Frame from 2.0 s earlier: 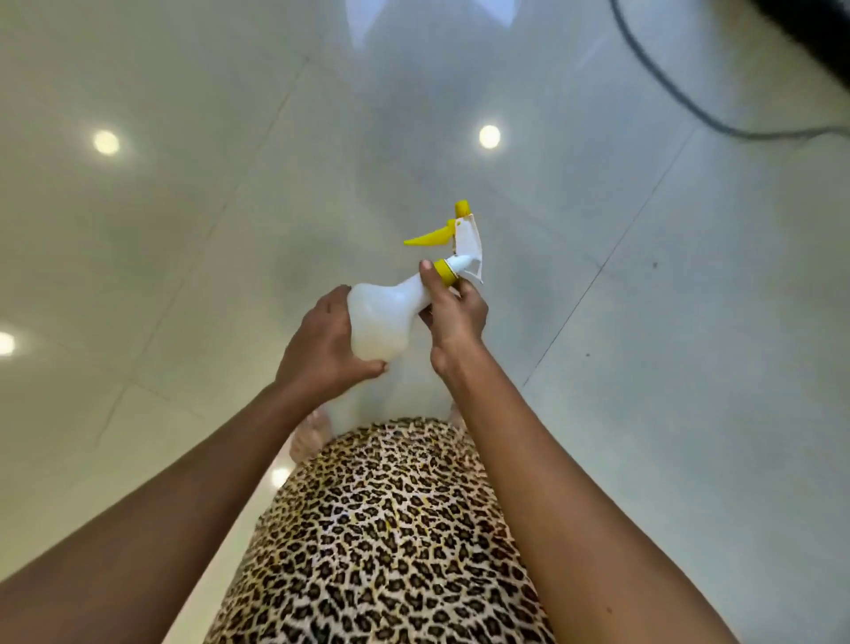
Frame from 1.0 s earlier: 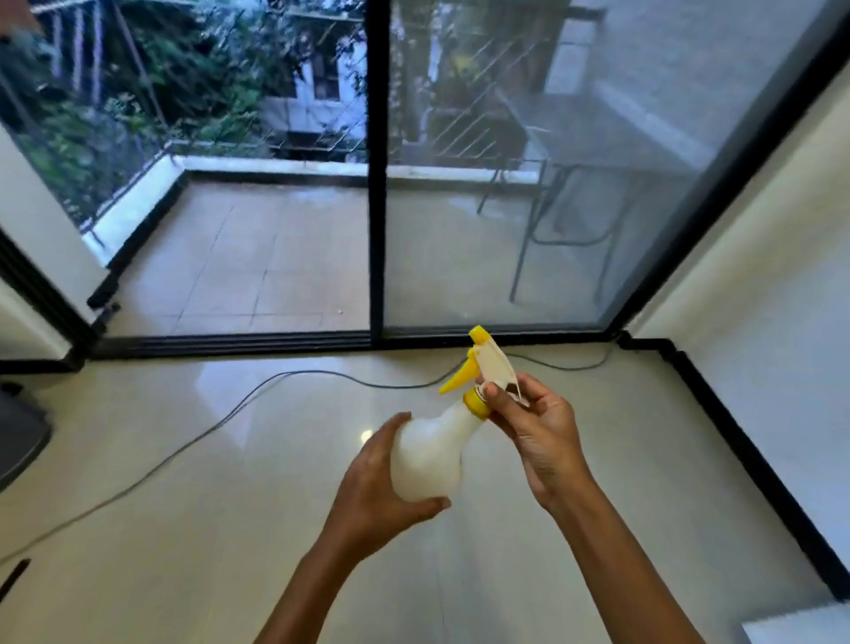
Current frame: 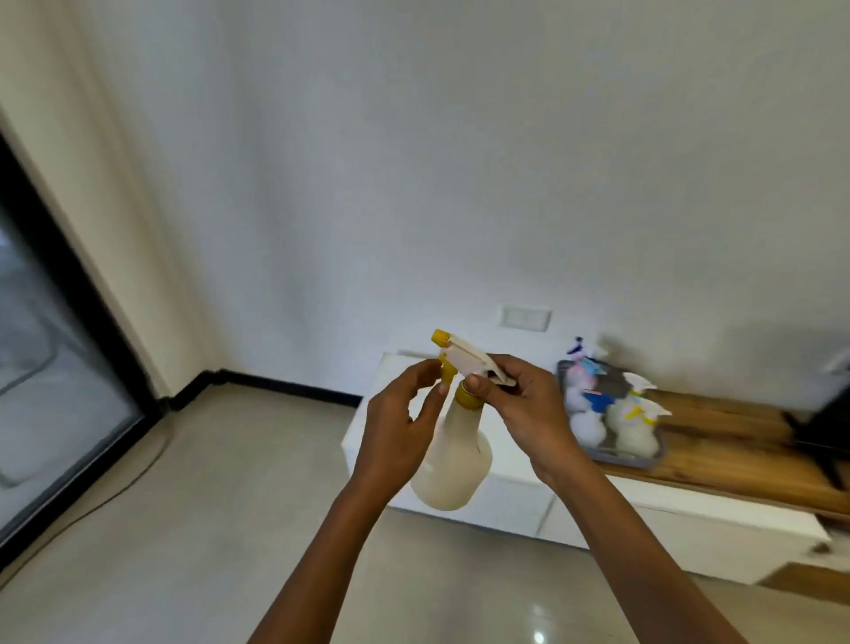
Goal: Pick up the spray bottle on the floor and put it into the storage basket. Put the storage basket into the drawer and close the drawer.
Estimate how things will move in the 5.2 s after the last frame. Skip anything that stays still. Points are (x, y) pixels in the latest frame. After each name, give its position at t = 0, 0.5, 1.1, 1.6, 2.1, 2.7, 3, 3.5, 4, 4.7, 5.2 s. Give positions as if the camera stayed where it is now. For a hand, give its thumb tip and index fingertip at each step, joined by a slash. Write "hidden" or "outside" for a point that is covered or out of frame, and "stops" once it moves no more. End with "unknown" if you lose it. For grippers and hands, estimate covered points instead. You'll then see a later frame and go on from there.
white spray bottle with yellow nozzle and trigger: (456, 445) (593, 361) (666, 322) (649, 347) (626, 371) (616, 379) (616, 378) (622, 378) stops
left hand: (446, 382)/(448, 359) (595, 315)/(596, 306) (641, 295)/(640, 287) (644, 300)/(641, 296) (631, 313)/(628, 310) (618, 324)/(613, 320) (621, 322)/(617, 319) (621, 322)/(618, 320) (622, 319)/(623, 321) (609, 342)/(596, 354) (609, 355)/(605, 362)
right hand: (464, 379)/(466, 366) (607, 320)/(608, 306) (683, 292)/(682, 284) (666, 323)/(663, 321) (640, 352)/(639, 350) (632, 361)/(628, 358) (633, 360)/(630, 352) (658, 355)/(663, 352) (685, 401)/(686, 398) (624, 455)/(623, 444) (626, 457)/(622, 447)

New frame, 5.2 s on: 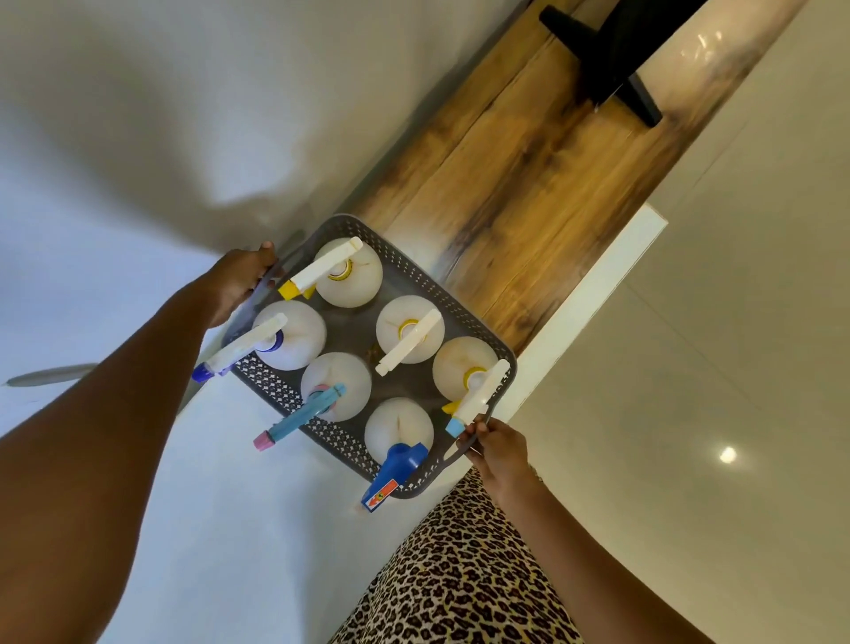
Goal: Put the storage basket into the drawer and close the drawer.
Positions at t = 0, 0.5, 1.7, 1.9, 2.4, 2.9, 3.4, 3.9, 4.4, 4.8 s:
white spray bottle with yellow nozzle and trigger: (347, 272) (312, 301) outside outside outside outside outside outside stops
gray perforated plastic basket of spray bottles: (372, 357) (363, 383) outside outside outside (218, 640) (223, 629) (225, 622) stops
left hand: (276, 244)/(290, 274) (213, 289)/(249, 313) outside outside outside outside outside outside outside outside
right hand: (481, 428)/(467, 422) (495, 422)/(483, 423) (446, 613)/(430, 615) (414, 635)/(401, 626) (325, 609)/(319, 596) (280, 555)/(274, 543) (285, 541)/(285, 521) (309, 570)/(308, 557) outside/(405, 641) (406, 593)/(398, 598)

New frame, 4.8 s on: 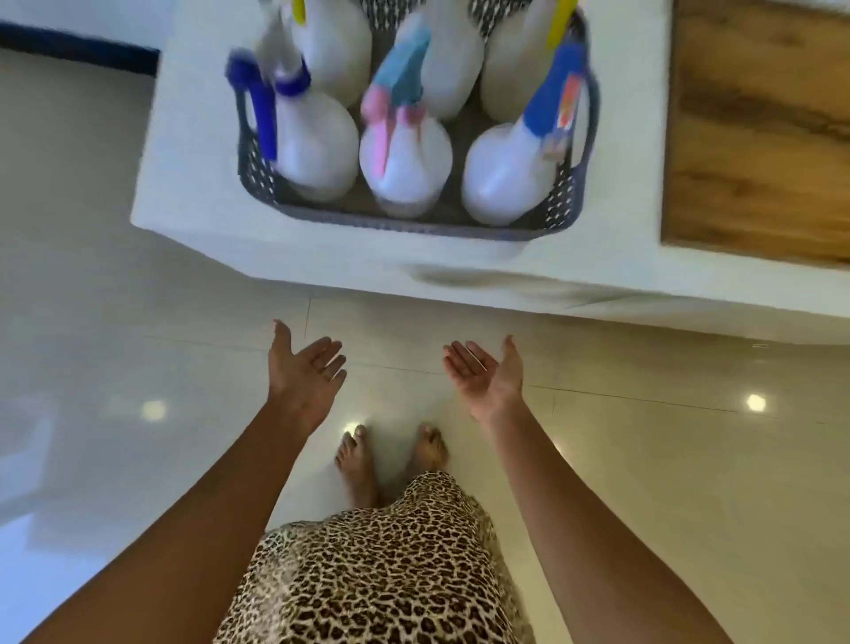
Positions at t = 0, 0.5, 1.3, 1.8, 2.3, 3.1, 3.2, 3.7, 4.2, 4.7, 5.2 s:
white drawer: (425, 281) (425, 281) (398, 272) (393, 289) (387, 293) (397, 297) (394, 305) (393, 332) (385, 380) (386, 399) (385, 411)
left hand: (283, 323)/(333, 341) (311, 299)/(352, 313) (306, 273)/(361, 282) (299, 310)/(356, 321) (340, 342)/(359, 351) (375, 373)/(357, 294) (373, 389)/(356, 304) (357, 465)/(345, 374) (350, 571)/(335, 480) (348, 621)/(330, 522) (350, 585)/(320, 505)
right hand: (505, 335)/(463, 346) (473, 312)/(429, 315) (473, 299)/(429, 299) (469, 331)/(424, 321) (443, 361)/(403, 361) (398, 352)/(424, 301) (398, 358)/(421, 308) (385, 454)/(411, 382) (375, 567)/(398, 487) (381, 606)/(396, 528) (371, 584)/(401, 508)

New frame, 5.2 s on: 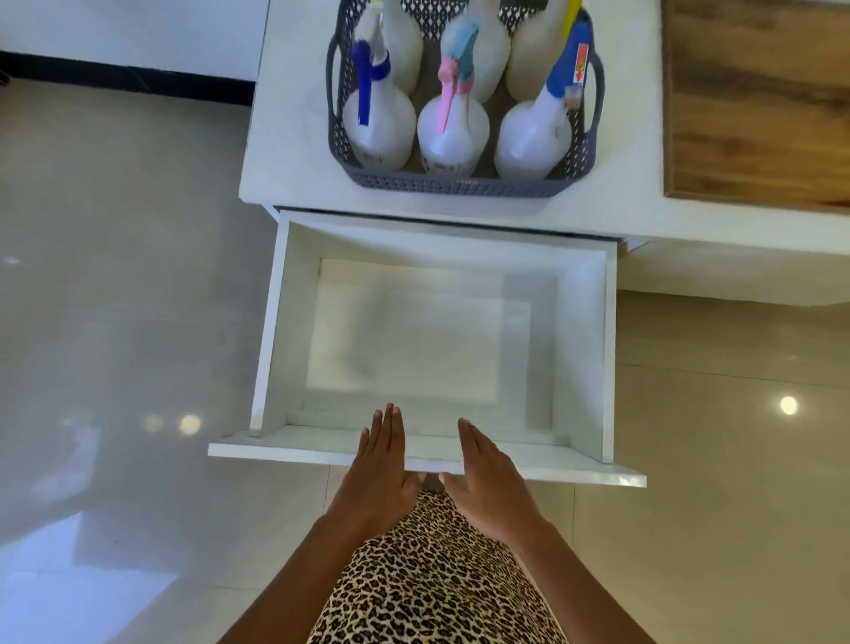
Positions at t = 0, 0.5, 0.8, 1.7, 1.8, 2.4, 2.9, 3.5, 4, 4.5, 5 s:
white spray bottle with yellow nozzle and trigger: (397, 44) (397, 44) (397, 44) (384, 99) (386, 129) (393, 273) (392, 288) stops
gray perforated plastic basket of spray bottles: (462, 100) (462, 100) (462, 100) (462, 154) (464, 185) (465, 330) (447, 326) (441, 318) stops
left hand: (423, 466)/(395, 406) (326, 182)/(303, 167) (326, 87)/(325, 93) (334, 140)/(332, 131) (332, 168)/(331, 155) (330, 321)/(338, 307) (340, 333)/(350, 327) (356, 333)/(356, 331) (352, 336)/(357, 339) (344, 398)/(327, 375) (380, 508)/(374, 453)
right hand: (440, 465)/(459, 412) (527, 231)/(540, 217) (603, 99)/(612, 100) (601, 150)/(587, 151) (607, 181)/(593, 177) (596, 344)/(582, 337) (537, 344)/(537, 342) (525, 340)/(524, 340) (526, 342)/(526, 334) (512, 376)/(528, 358) (430, 504)/(459, 462)

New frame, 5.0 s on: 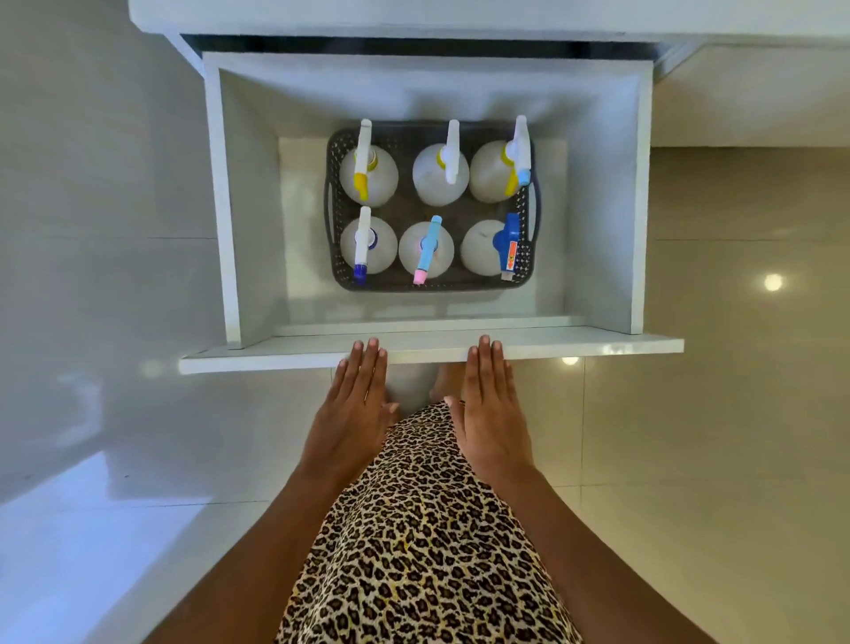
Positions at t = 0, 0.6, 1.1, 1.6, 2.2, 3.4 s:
white drawer: (429, 219) (436, 183) (438, 124) (435, 90) (429, 73) (431, 65)
left hand: (393, 408)/(379, 351) (386, 381)/(380, 294) (394, 273)/(378, 178) (396, 185)/(375, 84) (375, 86)/outside (346, 62)/(352, 4)
right hand: (448, 398)/(476, 351) (444, 371)/(471, 300) (439, 250)/(470, 177) (435, 156)/(467, 83) (454, 89)/outside (496, 46)/outside

